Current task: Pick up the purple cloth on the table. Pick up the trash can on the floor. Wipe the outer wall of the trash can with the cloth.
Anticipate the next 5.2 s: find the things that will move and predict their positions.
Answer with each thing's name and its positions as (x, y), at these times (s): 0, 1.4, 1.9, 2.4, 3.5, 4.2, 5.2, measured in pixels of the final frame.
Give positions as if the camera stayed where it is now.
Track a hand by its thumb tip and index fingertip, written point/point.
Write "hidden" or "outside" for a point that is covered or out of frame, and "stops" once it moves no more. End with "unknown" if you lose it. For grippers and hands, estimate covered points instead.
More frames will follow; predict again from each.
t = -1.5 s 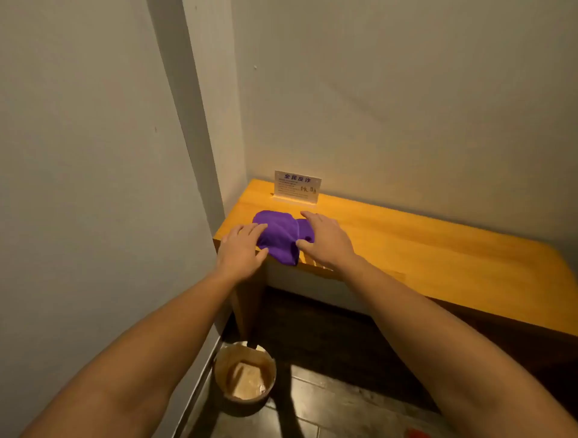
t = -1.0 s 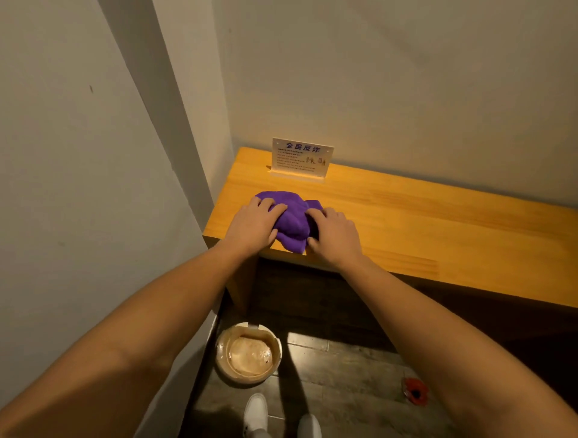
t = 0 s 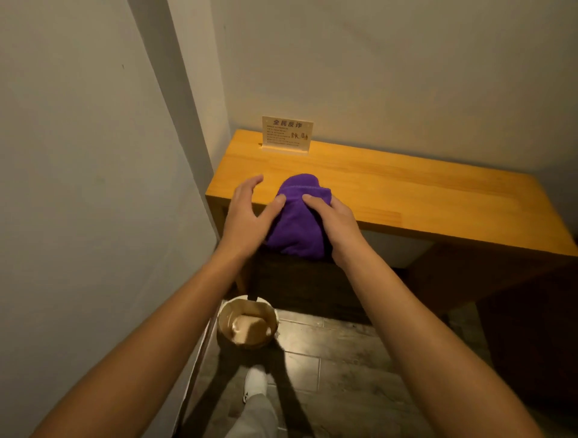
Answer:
purple cloth: (299, 219) (318, 335) (302, 336) (301, 336) (307, 335) (287, 312) (303, 332)
beige trash can: (247, 322) (247, 322) (250, 326) (265, 345) (274, 344) stops
left hand: (282, 196)/(266, 176) (269, 343)/(267, 335) (259, 343)/(260, 340) (255, 335)/(256, 330) (267, 333)/(269, 333) (268, 328)/(269, 330) (271, 330)/(269, 332)
right hand: (301, 193)/(301, 192) (315, 334)/(326, 320) (299, 335)/(306, 324) (298, 336)/(305, 326) (306, 329)/(311, 324) (284, 314)/(288, 302) (303, 335)/(305, 326)

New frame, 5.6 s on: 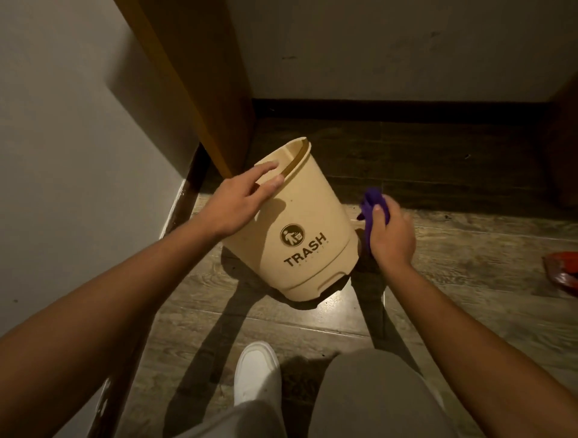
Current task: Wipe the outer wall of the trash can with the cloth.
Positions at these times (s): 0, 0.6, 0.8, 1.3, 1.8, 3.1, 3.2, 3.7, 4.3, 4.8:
purple cloth: (373, 211) (283, 171) (279, 169) (326, 198) (365, 213) (274, 179) (287, 182) (340, 211) (340, 239) (360, 319)
beige trash can: (293, 223) (275, 224) (274, 216) (276, 208) (290, 213) (278, 220) (275, 219) (279, 224) (282, 225) (286, 218)
left hand: (275, 179)/(278, 170) (265, 188)/(267, 200) (259, 190)/(263, 200) (247, 187)/(253, 200) (260, 188)/(263, 198) (241, 185)/(250, 182) (238, 188)/(248, 183) (235, 203)/(244, 198) (235, 195)/(242, 190) (234, 182)/(239, 177)
right hand: (379, 207)/(385, 197) (274, 177)/(285, 152) (275, 185)/(279, 160) (333, 205)/(334, 194) (374, 206)/(377, 198) (272, 184)/(276, 173) (288, 185)/(291, 177) (345, 207)/(347, 204) (334, 241)/(340, 230) (356, 312)/(363, 311)

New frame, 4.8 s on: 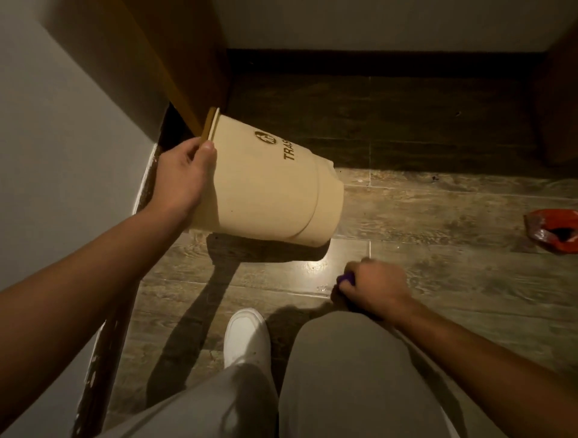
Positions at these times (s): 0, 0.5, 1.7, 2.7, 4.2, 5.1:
purple cloth: (346, 284) (298, 154) (284, 121) (345, 183) (369, 202) (257, 123)
beige trash can: (266, 182) (264, 187) (272, 173) (275, 168) (261, 183) (272, 187)
left hand: (206, 142)/(211, 137) (248, 132)/(250, 131) (245, 137)/(257, 148) (239, 127)/(252, 138) (209, 101)/(221, 129) (241, 146)/(257, 142)
right hand: (342, 277)/(349, 275) (297, 125)/(298, 97) (292, 87)/(293, 60) (352, 173)/(351, 174) (380, 189)/(383, 185) (254, 131)/(261, 104)

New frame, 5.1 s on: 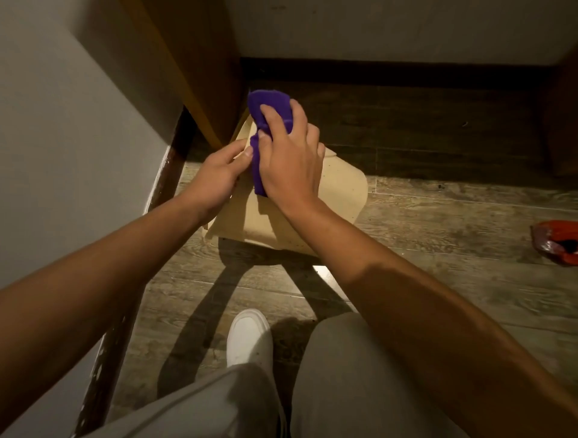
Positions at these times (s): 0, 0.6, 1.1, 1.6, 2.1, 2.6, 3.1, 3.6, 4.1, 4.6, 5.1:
purple cloth: (268, 126) (338, 169) (375, 235) (269, 152) (343, 196) (353, 165) (312, 155) (282, 138) (322, 171) (342, 213) (357, 189)
beige trash can: (280, 188) (283, 187) (278, 191) (282, 191) (276, 196) (284, 191) (276, 199) (285, 199) (285, 191) (285, 190) (284, 199)
left hand: (252, 148)/(267, 144) (244, 152)/(255, 149) (233, 156)/(243, 157) (250, 143)/(268, 158) (237, 144)/(252, 159) (248, 180)/(255, 174) (249, 181)/(257, 179) (258, 148)/(266, 177) (270, 146)/(272, 159) (265, 148)/(266, 161) (297, 137)/(292, 136)
right hand: (265, 134)/(272, 109) (337, 169)/(342, 160) (390, 212)/(396, 215) (266, 139)/(276, 111) (351, 176)/(359, 173) (370, 135)/(374, 128) (325, 124)/(329, 113) (272, 145)/(287, 124) (320, 164)/(329, 160) (349, 200)/(361, 199) (375, 159)/(378, 159)

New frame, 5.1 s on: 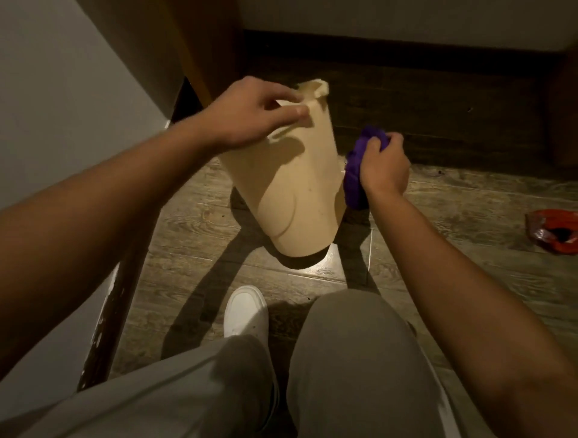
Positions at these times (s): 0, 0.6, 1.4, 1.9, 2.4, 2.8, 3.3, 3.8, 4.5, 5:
purple cloth: (359, 168) (332, 173) (343, 144) (322, 117) (283, 90) (328, 181) (350, 185) (312, 140) (316, 141) (307, 144)
beige trash can: (287, 172) (273, 189) (279, 145) (273, 145) (264, 141) (270, 144) (279, 152) (258, 173) (276, 162) (271, 157)
left hand: (303, 107)/(297, 108) (314, 166)/(316, 178) (275, 134)/(276, 143) (282, 116)/(279, 130) (265, 105)/(271, 128) (259, 111)/(262, 131) (272, 90)/(272, 111) (302, 147)/(311, 174) (278, 191)/(303, 153) (260, 146)/(278, 120)
right hand: (379, 137)/(382, 138) (352, 142)/(353, 143) (359, 113)/(350, 116) (333, 79)/(329, 74) (286, 93)/(291, 72) (337, 159)/(335, 164) (364, 153)/(357, 160) (320, 127)/(323, 123) (329, 115)/(331, 111) (319, 114)/(321, 111)

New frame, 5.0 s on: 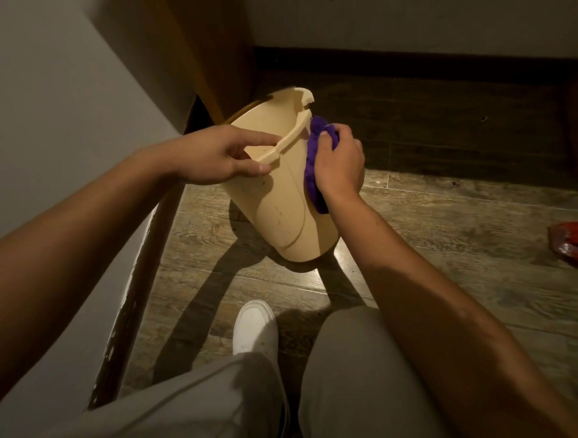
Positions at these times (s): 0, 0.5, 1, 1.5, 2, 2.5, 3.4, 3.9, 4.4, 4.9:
purple cloth: (316, 161) (310, 159) (298, 154) (314, 143) (260, 119) (299, 146) (318, 139) (276, 137) (322, 172) (311, 266)
beige trash can: (280, 176) (275, 171) (263, 171) (267, 169) (273, 165) (264, 161) (259, 166) (257, 164) (260, 159) (278, 166)
left hand: (269, 167)/(287, 139) (260, 137)/(268, 130) (255, 129)/(250, 128) (247, 119)/(249, 135) (240, 115)/(257, 118) (217, 108)/(236, 133) (222, 120)/(241, 135) (228, 113)/(235, 143) (227, 103)/(228, 139) (230, 105)/(230, 138)
right hand: (329, 131)/(331, 127) (322, 130)/(323, 126) (309, 127)/(311, 121) (324, 110)/(322, 107) (262, 91)/(272, 71) (300, 134)/(305, 125) (331, 110)/(334, 95) (273, 118)/(280, 104) (323, 158)/(332, 149) (299, 255)/(300, 245)

